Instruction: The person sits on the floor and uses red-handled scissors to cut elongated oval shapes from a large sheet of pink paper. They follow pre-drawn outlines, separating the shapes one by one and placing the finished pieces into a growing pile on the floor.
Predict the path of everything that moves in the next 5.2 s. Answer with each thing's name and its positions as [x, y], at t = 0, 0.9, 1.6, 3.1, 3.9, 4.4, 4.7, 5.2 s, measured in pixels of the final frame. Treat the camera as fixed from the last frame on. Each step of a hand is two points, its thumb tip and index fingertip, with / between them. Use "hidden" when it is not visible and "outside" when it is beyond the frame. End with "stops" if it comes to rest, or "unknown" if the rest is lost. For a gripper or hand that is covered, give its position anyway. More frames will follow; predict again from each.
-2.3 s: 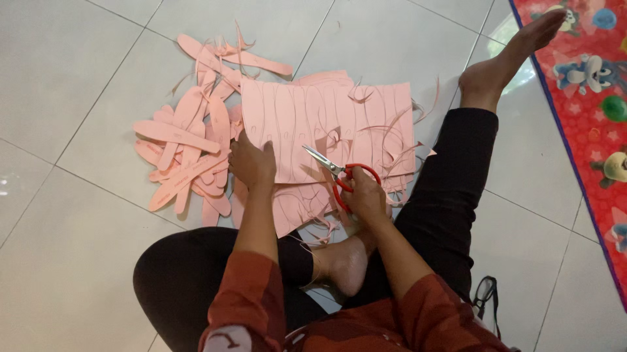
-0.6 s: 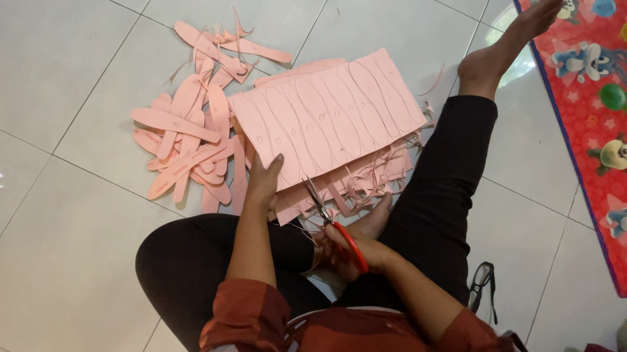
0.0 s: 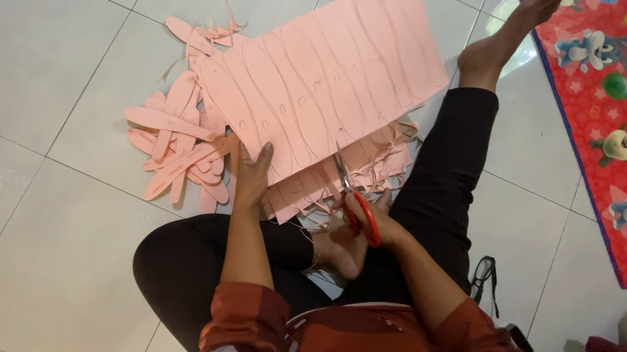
red-handled scissors: [353, 194] [355, 193] [359, 186] [364, 181] stops
pink paper sheet with outlines: [323, 83] [340, 85] [355, 88] [362, 92] [371, 99] stops
left hand: [271, 143]/[252, 127] [276, 146]/[263, 128] [279, 148]/[267, 127] [284, 153]/[272, 132] stops
right hand: [349, 193]/[335, 210] [348, 190]/[345, 211] [351, 187]/[350, 209] [357, 182]/[358, 209] [365, 184]/[365, 210] [363, 181]/[357, 207] [360, 181]/[358, 209] [363, 185]/[359, 205]

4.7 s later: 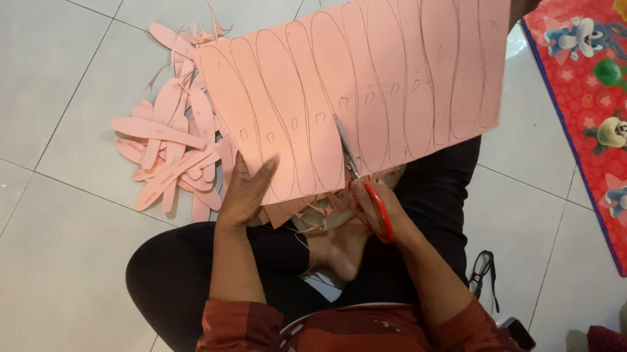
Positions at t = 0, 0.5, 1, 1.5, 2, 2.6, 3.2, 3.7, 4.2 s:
red-handled scissors: [361, 181] [362, 181] [367, 180] [361, 174] [364, 176] [355, 161] [358, 165] [357, 156] [360, 151]
pink paper sheet with outlines: [358, 96] [362, 96] [353, 108] [366, 110] [365, 112] [360, 112] [361, 110] [364, 113] [371, 116]
left hand: [274, 160]/[262, 138] [275, 160]/[266, 139] [281, 164]/[270, 142] [280, 168]/[274, 145] [274, 160]/[270, 143] [271, 162]/[269, 144] [276, 163]/[274, 145] [279, 164]/[279, 149] [283, 166]/[281, 148]
right hand: [354, 180]/[354, 208] [358, 184]/[355, 205] [367, 180]/[359, 205] [357, 175]/[355, 202] [357, 175]/[359, 203] [350, 169]/[347, 184] [350, 168]/[348, 166] [341, 176]/[343, 159] [351, 161]/[345, 157]

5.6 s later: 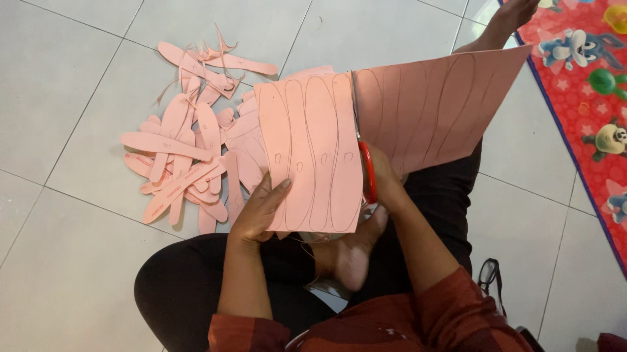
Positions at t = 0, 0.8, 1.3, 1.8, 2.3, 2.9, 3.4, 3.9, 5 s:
red-handled scissors: [361, 145] [359, 138] [343, 214] [339, 215] [342, 213] [347, 215] [351, 209] [350, 210] [359, 206]
pink paper sheet with outlines: [338, 142] [307, 162] [229, 119] [270, 99] [279, 104] [282, 103] [298, 105] [298, 106] [322, 111]
wide pink paper offcut: hidden [434, 117] [416, 124] stops
left hand: [290, 181]/[293, 164] [282, 184]/[286, 169] [260, 167]/[229, 150] [296, 162]/[282, 148] [299, 163]/[282, 147] [304, 163]/[287, 145] [313, 166]/[297, 145] [314, 166]/[295, 146] [327, 176]/[310, 154]
right hand: [351, 150]/[342, 151] [348, 156]/[351, 152] [338, 227]/[339, 224] [330, 227]/[326, 220] [334, 224]/[328, 223] [339, 223]/[341, 224] [346, 212]/[346, 231] [342, 214]/[346, 227] [355, 209]/[347, 227]

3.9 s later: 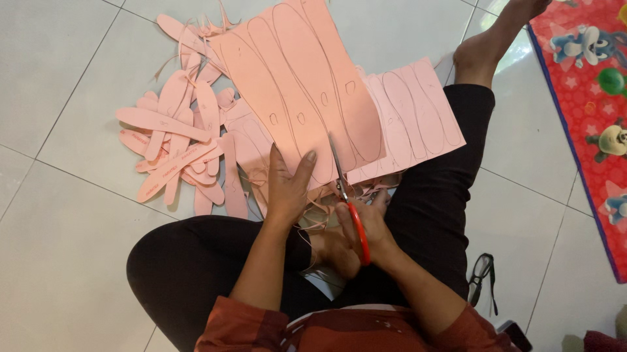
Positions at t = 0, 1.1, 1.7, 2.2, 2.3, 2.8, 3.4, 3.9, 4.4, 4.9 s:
pink paper sheet with outlines: [301, 90] [326, 96] [323, 96] [317, 104] [317, 105] [324, 109] [309, 118] [333, 134] stops
left hand: [314, 153]/[296, 131] [327, 164]/[311, 140] [326, 163]/[309, 138] [314, 154]/[306, 137] [315, 154]/[307, 137] [319, 161]/[312, 143] [302, 149]/[294, 132] [319, 160]/[316, 147] [320, 157]/[319, 146] [313, 157]/[315, 146]
right hand: [341, 202]/[344, 216] [354, 198]/[345, 216] [353, 200]/[349, 221] [353, 202]/[360, 225] [353, 202]/[353, 223] [356, 198]/[354, 225] [362, 207]/[350, 229] [359, 201]/[357, 226] [352, 200]/[354, 224] [355, 208]/[347, 210]

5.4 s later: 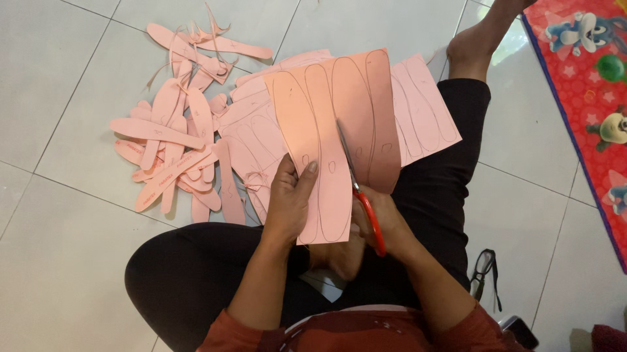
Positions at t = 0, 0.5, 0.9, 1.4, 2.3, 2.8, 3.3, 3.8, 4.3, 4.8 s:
red-handled scissors: [359, 192] [358, 196] [362, 191] [365, 200] [359, 187] [360, 186] [363, 176] [363, 176] [362, 175] [364, 166]
pink paper sheet with outlines: [335, 142] [331, 146] [337, 160] [335, 165] [332, 183] [331, 186] [337, 195] stops
left hand: [315, 163]/[318, 153] [311, 157]/[311, 144] [326, 165]/[326, 155] [328, 167]/[328, 156] [327, 166]/[326, 156] [328, 167]/[328, 158] [335, 171]/[337, 163] [335, 171]/[335, 161] [327, 186]/[327, 161] [328, 195]/[324, 158]
right hand: [349, 204]/[345, 203] [352, 208]/[345, 202] [348, 199]/[337, 184] [344, 203]/[343, 190] [342, 196]/[336, 179] [345, 196]/[341, 189] [346, 188]/[344, 171] [343, 195]/[346, 176] [354, 186]/[354, 188] [358, 174]/[354, 170]

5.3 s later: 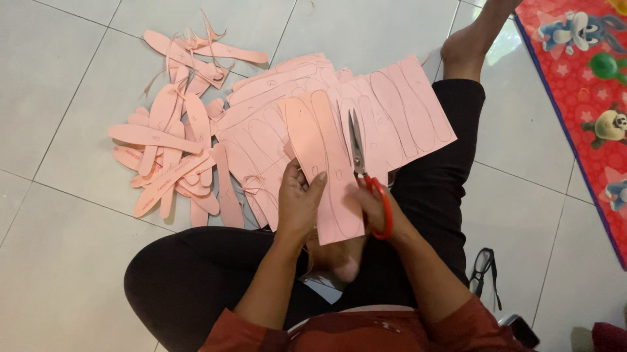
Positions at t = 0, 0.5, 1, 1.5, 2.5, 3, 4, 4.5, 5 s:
red-handled scissors: [364, 177] [396, 161] [340, 203] [339, 208] [342, 210] [342, 209] stops
pink paper sheet with outlines: [324, 166] [359, 136] [229, 102] [281, 92] [280, 94] [272, 95] [292, 101] stops
left hand: [326, 170]/[316, 156] [348, 188]/[351, 180] [277, 151]/[271, 145] [308, 160]/[302, 147] [308, 160]/[303, 149] [306, 159]/[302, 149] [314, 164]/[306, 150] [315, 165]/[311, 154] [306, 164]/[272, 138]
right hand: [352, 186]/[343, 193] [382, 163]/[359, 174] [334, 219]/[323, 211] [333, 225]/[324, 205] [332, 214]/[328, 207] [336, 214]/[333, 209] [335, 211]/[339, 220] stops

